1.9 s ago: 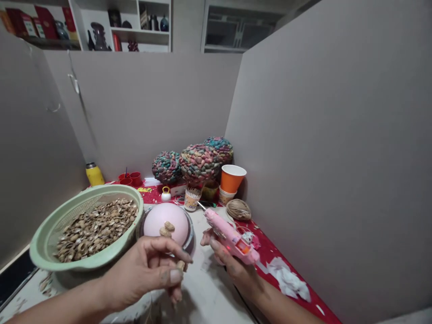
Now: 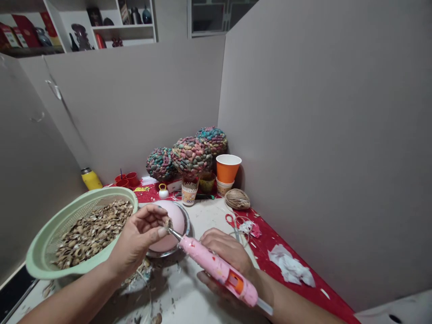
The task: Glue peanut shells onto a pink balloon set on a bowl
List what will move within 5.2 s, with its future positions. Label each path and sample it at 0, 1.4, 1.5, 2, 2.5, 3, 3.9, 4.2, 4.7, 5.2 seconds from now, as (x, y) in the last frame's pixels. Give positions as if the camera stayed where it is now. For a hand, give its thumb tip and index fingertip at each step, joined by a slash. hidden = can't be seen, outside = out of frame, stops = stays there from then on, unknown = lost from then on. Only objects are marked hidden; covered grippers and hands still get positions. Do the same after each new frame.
left hand: (168, 229)/(164, 215) (170, 230)/(165, 215) (170, 231)/(164, 215) (169, 232)/(164, 215) (168, 231)/(162, 213) (166, 229)/(160, 214) (163, 226)/(153, 206) stops
right hand: (196, 272)/(203, 266) (196, 262)/(212, 269) (197, 260)/(213, 268) (198, 256)/(212, 268) (197, 257)/(212, 267) (196, 254)/(212, 265) (198, 255)/(215, 268) (198, 254)/(214, 268) (198, 255)/(214, 270) (197, 258)/(213, 270)

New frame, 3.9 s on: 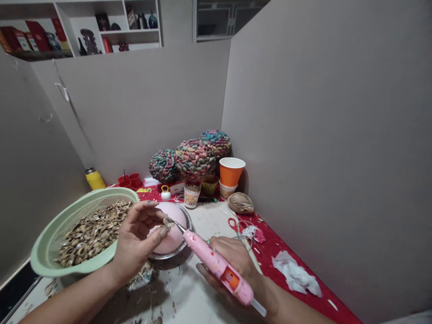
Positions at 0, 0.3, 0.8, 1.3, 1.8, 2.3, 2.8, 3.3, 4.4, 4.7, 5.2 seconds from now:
pink hot glue gun: (217, 265) (217, 266) (218, 268) (217, 269) (216, 270) (215, 271) (214, 270) (210, 232) (194, 247) stops
tan peanut shell: (167, 221) (167, 221) (167, 222) (168, 222) (168, 222) (171, 225) (168, 221) (140, 210) (130, 207) (131, 217) (144, 220)
left hand: (165, 227)/(156, 207) (164, 226)/(154, 206) (165, 227)/(153, 205) (165, 226)/(154, 205) (165, 228)/(155, 207) (168, 231)/(160, 210) (164, 228)/(153, 207) (135, 214)/(126, 192) (120, 213)/(113, 202) (126, 219)/(118, 210) (143, 222)/(139, 214)
right hand: (200, 257)/(217, 271) (200, 257)/(217, 271) (201, 257)/(216, 274) (199, 260)/(215, 273) (199, 262)/(215, 274) (198, 265)/(215, 275) (197, 264)/(214, 273) (205, 235)/(215, 241) (170, 243)/(163, 203) (172, 256)/(156, 204) (165, 246)/(157, 199)

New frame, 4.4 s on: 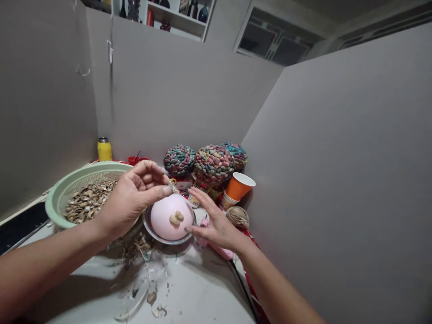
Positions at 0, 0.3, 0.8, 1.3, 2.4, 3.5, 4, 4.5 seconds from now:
tan peanut shell: (173, 186) (165, 196) (168, 202) (175, 206) (176, 207) stops
left hand: (173, 189)/(163, 176) (168, 196)/(159, 185) (171, 203)/(169, 195) (178, 206)/(177, 202) (177, 207)/(181, 211) (175, 194)/(180, 189) (175, 202)/(185, 199) (176, 201)/(184, 200)
right hand: (185, 230)/(187, 192) (180, 241)/(175, 191) (177, 231)/(176, 186) (176, 232)/(177, 188) (176, 232)/(177, 188) (178, 233)/(177, 192) (182, 216)/(171, 211) (183, 218)/(172, 211)

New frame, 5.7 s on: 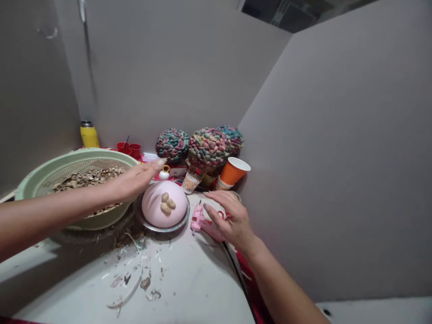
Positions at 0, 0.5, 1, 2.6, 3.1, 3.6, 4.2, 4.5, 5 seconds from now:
pink hot glue gun: (206, 225) (201, 226) (236, 211) hidden hidden (229, 219) (258, 225) (246, 223) (233, 229)
tan peanut shell: hidden hidden hidden hidden (78, 168) (95, 170) (210, 239) (206, 254) (199, 238)
left hand: (166, 162)/(170, 165) (132, 152)/(143, 154) (96, 167)/(96, 165) (73, 192)/(78, 193) (82, 172)/(85, 170) (95, 169)/(102, 163) (213, 243)/(210, 230) (209, 259)/(205, 246) (200, 239)/(195, 230)
right hand: (205, 208)/(202, 198) (207, 230)/(204, 219) (235, 217)/(236, 209) unknown

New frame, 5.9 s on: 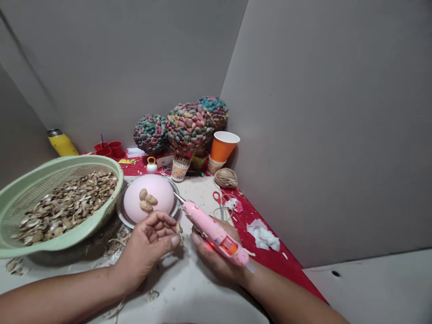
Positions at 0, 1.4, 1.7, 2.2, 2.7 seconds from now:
pink hot glue gun: (214, 233) (208, 225) (208, 227) (222, 220) (210, 218)
tan peanut shell: (179, 231) (185, 238) (187, 241) (183, 236) (172, 213)
left hand: (181, 237)/(173, 227) (185, 240)/(179, 231) (186, 240)/(182, 235) (186, 241)/(178, 232) (174, 216)/(168, 211)
right hand: (190, 236)/(201, 246) (191, 232)/(194, 236) (189, 231)/(200, 241) (200, 223)/(202, 231) (195, 226)/(203, 230)

